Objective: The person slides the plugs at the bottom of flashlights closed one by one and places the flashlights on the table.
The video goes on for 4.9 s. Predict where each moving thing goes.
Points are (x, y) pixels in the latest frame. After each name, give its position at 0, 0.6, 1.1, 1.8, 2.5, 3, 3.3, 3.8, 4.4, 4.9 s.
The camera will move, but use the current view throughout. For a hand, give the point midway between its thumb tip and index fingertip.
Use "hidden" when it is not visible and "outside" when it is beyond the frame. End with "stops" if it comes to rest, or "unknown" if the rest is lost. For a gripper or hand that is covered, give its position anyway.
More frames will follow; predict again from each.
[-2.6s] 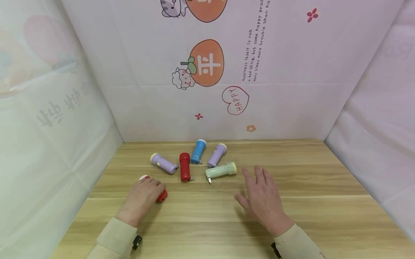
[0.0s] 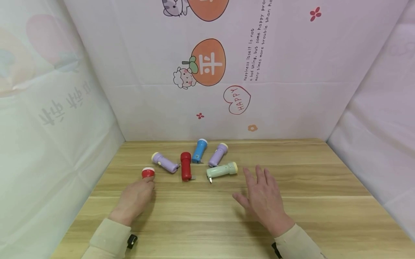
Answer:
left hand: (154, 190) (153, 190) (153, 188) (157, 179) (165, 170) (166, 167) (166, 164) (168, 163) stops

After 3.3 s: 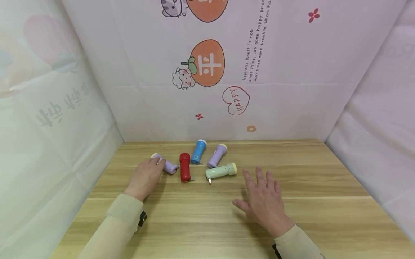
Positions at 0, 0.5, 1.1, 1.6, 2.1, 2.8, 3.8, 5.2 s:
left hand: (165, 165) (167, 164) (169, 165) (169, 166) (170, 168) (170, 171) (170, 173) (173, 169)

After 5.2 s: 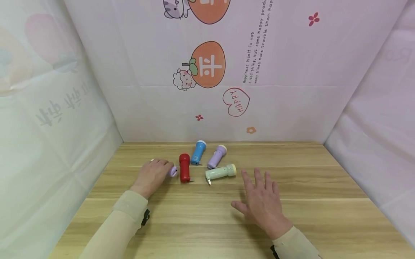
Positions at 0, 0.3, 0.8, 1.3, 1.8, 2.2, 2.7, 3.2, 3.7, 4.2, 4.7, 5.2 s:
lavender flashlight with cream rim: (163, 168) (165, 167) (166, 166) (173, 167) (178, 169) (182, 172) (185, 175) (189, 179) (195, 183) (199, 187) (202, 190) (205, 192)
left hand: (173, 170) (175, 169) (177, 167) (183, 169) (189, 173) (194, 176) (197, 177) (200, 180) (205, 184) (210, 187) (213, 190) (215, 191)

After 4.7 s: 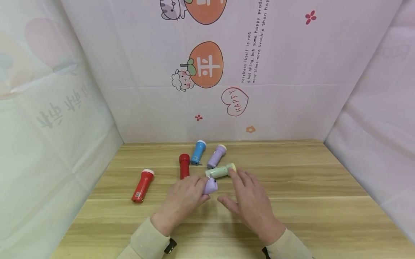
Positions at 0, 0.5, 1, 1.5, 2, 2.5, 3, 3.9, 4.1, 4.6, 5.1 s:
lavender flashlight with cream rim: (202, 189) (204, 191) (207, 193) (209, 194) stops
left hand: (212, 189) (215, 190) (218, 191) stops
right hand: (228, 183) (225, 185) (222, 186) (220, 187) (220, 188) (220, 188) (219, 189) stops

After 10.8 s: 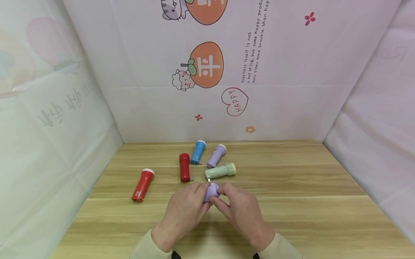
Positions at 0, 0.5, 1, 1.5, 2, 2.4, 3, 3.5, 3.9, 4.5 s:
lavender flashlight with cream rim: (205, 196) (202, 193) (200, 191) (198, 190) (195, 188) (191, 187) (185, 185) (179, 184) (171, 183) (167, 183)
left hand: (215, 192) (213, 192) (213, 192) (210, 191) (206, 190) (202, 190) (201, 194) (194, 189) (186, 189) (182, 191)
right hand: (218, 197) (216, 198) (216, 198) (216, 199) (223, 193) (229, 188) (234, 187) stops

